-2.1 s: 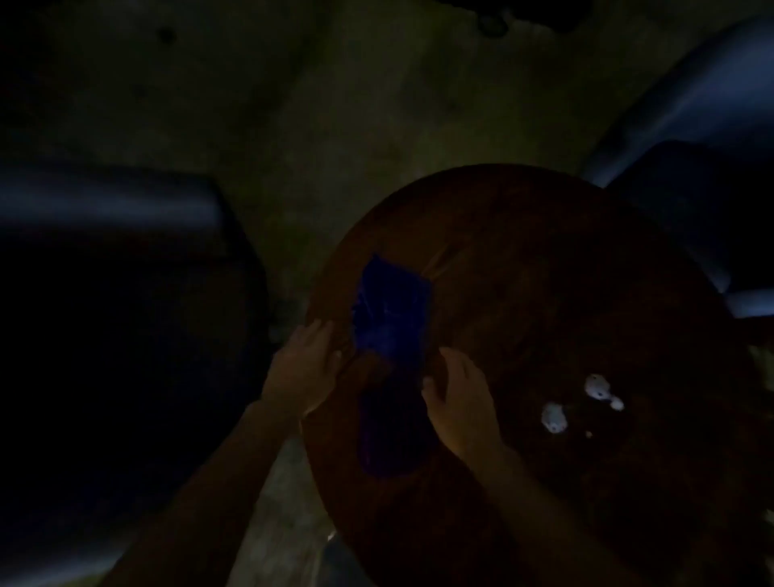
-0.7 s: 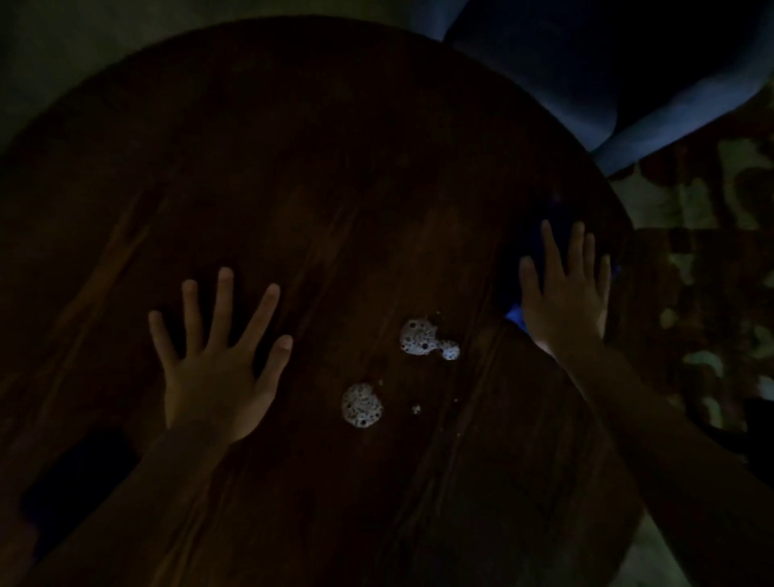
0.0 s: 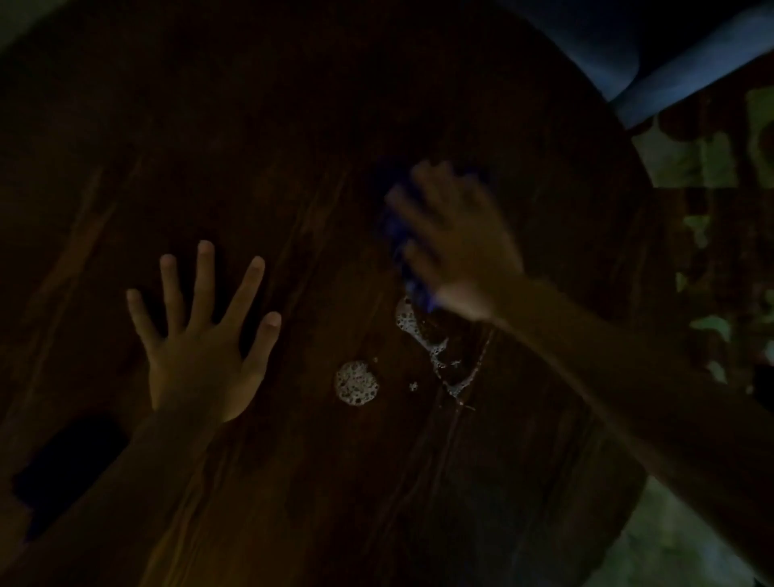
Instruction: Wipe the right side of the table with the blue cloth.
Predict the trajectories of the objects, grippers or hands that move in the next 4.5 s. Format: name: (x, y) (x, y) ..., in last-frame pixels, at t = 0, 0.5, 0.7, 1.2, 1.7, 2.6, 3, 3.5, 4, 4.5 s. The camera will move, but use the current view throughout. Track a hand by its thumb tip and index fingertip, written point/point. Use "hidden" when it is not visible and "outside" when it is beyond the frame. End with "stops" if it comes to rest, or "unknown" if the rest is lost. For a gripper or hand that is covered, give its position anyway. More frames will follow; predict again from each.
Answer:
blue cloth: (433, 230) (440, 198) (375, 414) (380, 408) (454, 338) (626, 290) (510, 443) (508, 442) (475, 487) (361, 395)
left hand: (272, 314)/(251, 258) (262, 307)/(244, 256) (236, 305)/(222, 259) (241, 304)/(223, 258) (259, 306)/(228, 256) (324, 343)/(297, 287) (325, 343)/(301, 286) (325, 345)/(302, 287) (321, 346)/(299, 289) (232, 333)/(209, 276)
right hand: (409, 244)/(399, 189) (397, 204)/(392, 149) (391, 438)/(337, 416) (387, 454)/(338, 413) (426, 371)/(408, 317) (588, 280)/(615, 228) (515, 478)/(476, 428) (490, 476)/(461, 418) (481, 536)/(437, 489) (361, 447)/(316, 405)

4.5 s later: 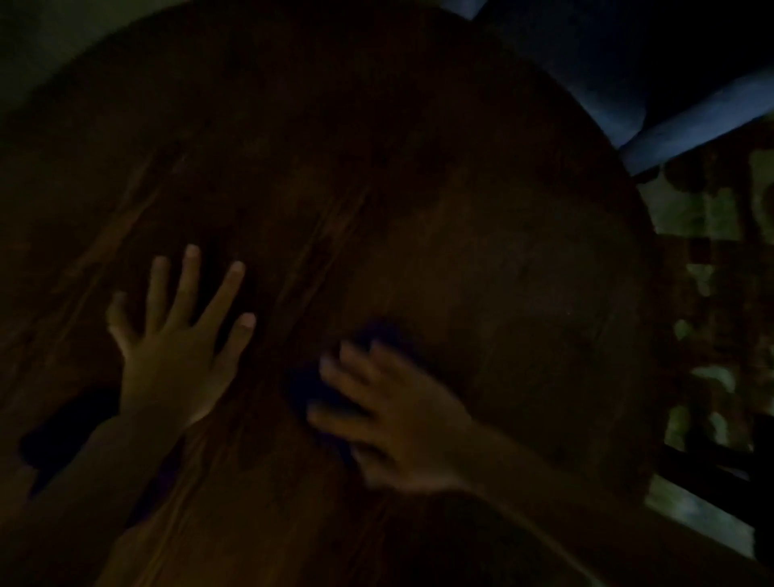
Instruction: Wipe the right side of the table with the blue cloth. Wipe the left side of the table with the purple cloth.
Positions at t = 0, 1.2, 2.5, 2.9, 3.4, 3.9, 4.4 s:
blue cloth: (360, 392) (289, 236) (37, 284) stops
purple cloth: (97, 458) (97, 458) (318, 207) (247, 272) (244, 487) (329, 390) (560, 238)
left hand: (245, 319)/(231, 265) (58, 348)/(50, 296) (150, 416)/(125, 359) (132, 421)/(116, 365) (129, 425)/(113, 370) (300, 300)/(287, 246) (362, 294)/(352, 239)
right hand: (355, 445)/(317, 397) (259, 245)/(273, 191) (242, 184)/(285, 155) (257, 300)/(232, 273) (270, 551)/(237, 542) (309, 429)/(288, 400) (514, 203)/(528, 178)

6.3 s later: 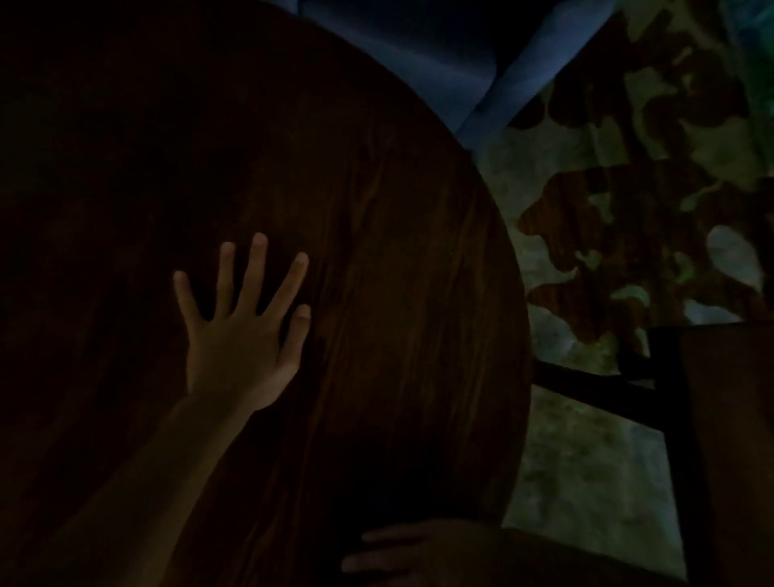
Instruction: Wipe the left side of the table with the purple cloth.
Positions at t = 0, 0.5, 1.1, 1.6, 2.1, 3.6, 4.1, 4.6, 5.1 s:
purple cloth: hidden (468, 238) (501, 271) (411, 586) (277, 405) (125, 346) (120, 145) (135, 416) outside
left hand: (303, 309)/(296, 256) (303, 309)/(295, 256) (306, 308)/(294, 254) (270, 331)/(264, 276) (52, 379)/(32, 319) outside outside outside outside

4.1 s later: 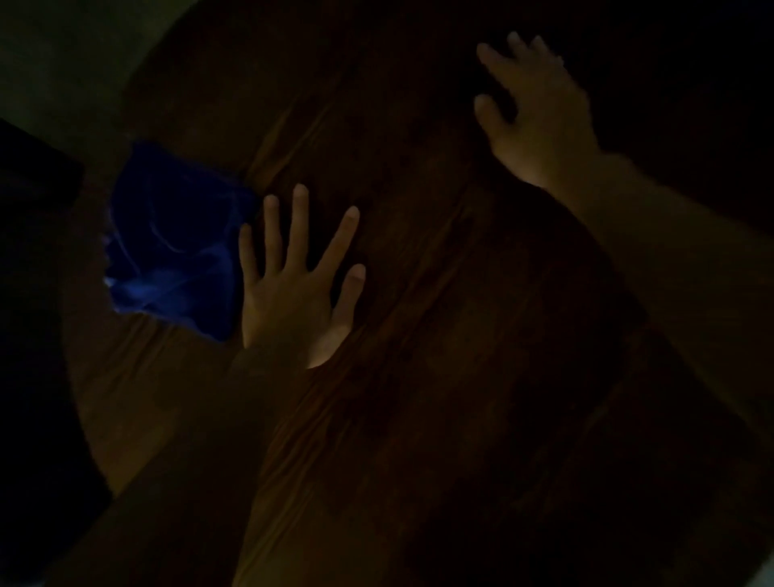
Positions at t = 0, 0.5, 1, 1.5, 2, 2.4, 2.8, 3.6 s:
purple cloth: (520, 91) (447, 349) (492, 574) (663, 312) outside (664, 560) outside (212, 407)
left hand: (360, 265)/(347, 206) (358, 264)/(346, 207) (365, 267)/(351, 212) (563, 315)/(556, 252) (576, 325)/(561, 261) (557, 352)/(545, 287) (381, 444)/(362, 375) (196, 545)/(173, 474)
right hand: (479, 92)/(484, 41) (456, 369)/(420, 343) (488, 435)/(466, 404) (612, 351)/(610, 306) outside outside/(625, 577) (731, 400)/(758, 369) (159, 443)/(172, 387)

